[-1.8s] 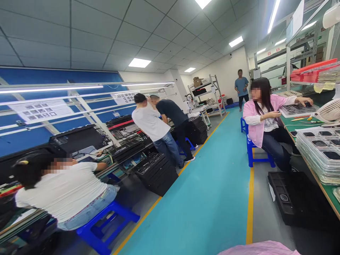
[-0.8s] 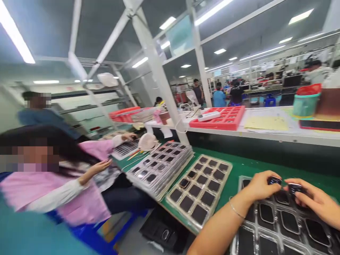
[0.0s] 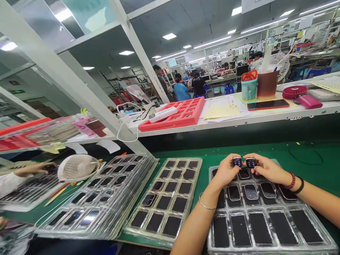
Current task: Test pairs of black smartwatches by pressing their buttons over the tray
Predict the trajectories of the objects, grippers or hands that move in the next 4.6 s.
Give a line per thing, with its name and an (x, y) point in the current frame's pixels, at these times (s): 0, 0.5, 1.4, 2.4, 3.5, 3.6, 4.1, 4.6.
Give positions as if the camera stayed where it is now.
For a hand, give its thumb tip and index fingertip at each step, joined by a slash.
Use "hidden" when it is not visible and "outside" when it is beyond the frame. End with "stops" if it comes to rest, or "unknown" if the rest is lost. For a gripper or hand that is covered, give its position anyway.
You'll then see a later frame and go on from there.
right hand: (255, 170)/(244, 159) (253, 165)/(247, 160) (253, 167)/(244, 159) (253, 163)/(246, 158) (251, 165)/(245, 161) (251, 164)/(245, 161) (252, 164)/(245, 161) (253, 169)/(244, 159)

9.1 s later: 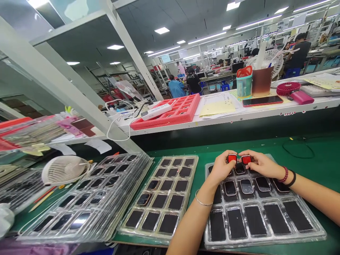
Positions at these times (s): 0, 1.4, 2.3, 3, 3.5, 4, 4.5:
left hand: (236, 162)/(238, 154) (234, 155)/(238, 153) (236, 156)/(238, 154) (236, 160)/(238, 152) (234, 160)/(238, 151) (235, 163)/(238, 150) (235, 163)/(238, 150)
right hand: (249, 165)/(239, 155) (247, 162)/(245, 162) (247, 162)/(244, 161) (247, 162)/(242, 157) (247, 162)/(243, 158) (248, 162)/(242, 155) (249, 164)/(242, 155)

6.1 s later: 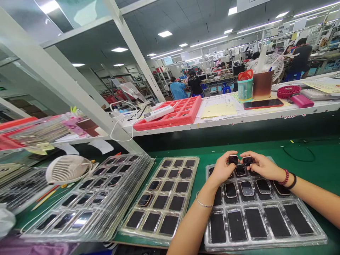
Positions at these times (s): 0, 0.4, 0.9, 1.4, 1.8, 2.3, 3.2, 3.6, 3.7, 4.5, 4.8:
black smartwatch: (233, 160) (233, 160) (228, 150) (231, 155) (234, 158) (235, 160) stops
black smartwatch: (248, 161) (248, 161) (251, 147) (249, 152) (249, 158) (250, 160) stops
left hand: (235, 166)/(238, 153) (235, 166)/(237, 153) (223, 148)/(233, 151) (236, 160)/(232, 150) (237, 166)/(238, 153) (235, 164)/(239, 155) (235, 166)/(239, 155) (237, 162)/(240, 158) (237, 163)/(240, 158) (235, 165)/(239, 157) (237, 163)/(240, 159)
right hand: (250, 167)/(240, 157) (249, 168)/(240, 157) (254, 145)/(245, 150) (252, 154)/(245, 150) (247, 165)/(243, 155) (249, 165)/(243, 158) stops

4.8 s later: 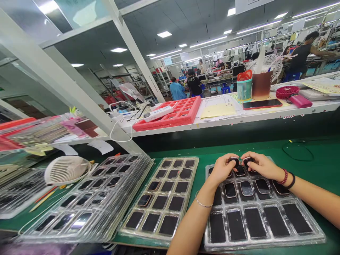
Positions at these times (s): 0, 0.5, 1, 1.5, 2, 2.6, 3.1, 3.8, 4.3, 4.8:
black smartwatch: (234, 162) (234, 161) (234, 161) (234, 160) (233, 160) (249, 213) (257, 221) (237, 162) (232, 160) (234, 163)
black smartwatch: (248, 162) (249, 162) (248, 161) (248, 162) (248, 162) (248, 161) (252, 159) (288, 197) (248, 159) (247, 162)
left hand: (236, 163)/(239, 158) (235, 165)/(239, 156) (233, 165)/(239, 155) (233, 165)/(238, 154) (234, 166)/(238, 155) (250, 228)/(257, 197) (258, 226)/(268, 202) (237, 168)/(239, 158) (233, 167)/(235, 154) (235, 169)/(238, 158)
right hand: (247, 164)/(241, 160) (247, 166)/(242, 159) (248, 166)/(241, 160) (247, 167)/(241, 160) (247, 167)/(241, 160) (246, 166)/(241, 160) (257, 153)/(245, 150) (304, 193)/(266, 179) (248, 163)/(242, 154) (250, 168)/(240, 159)

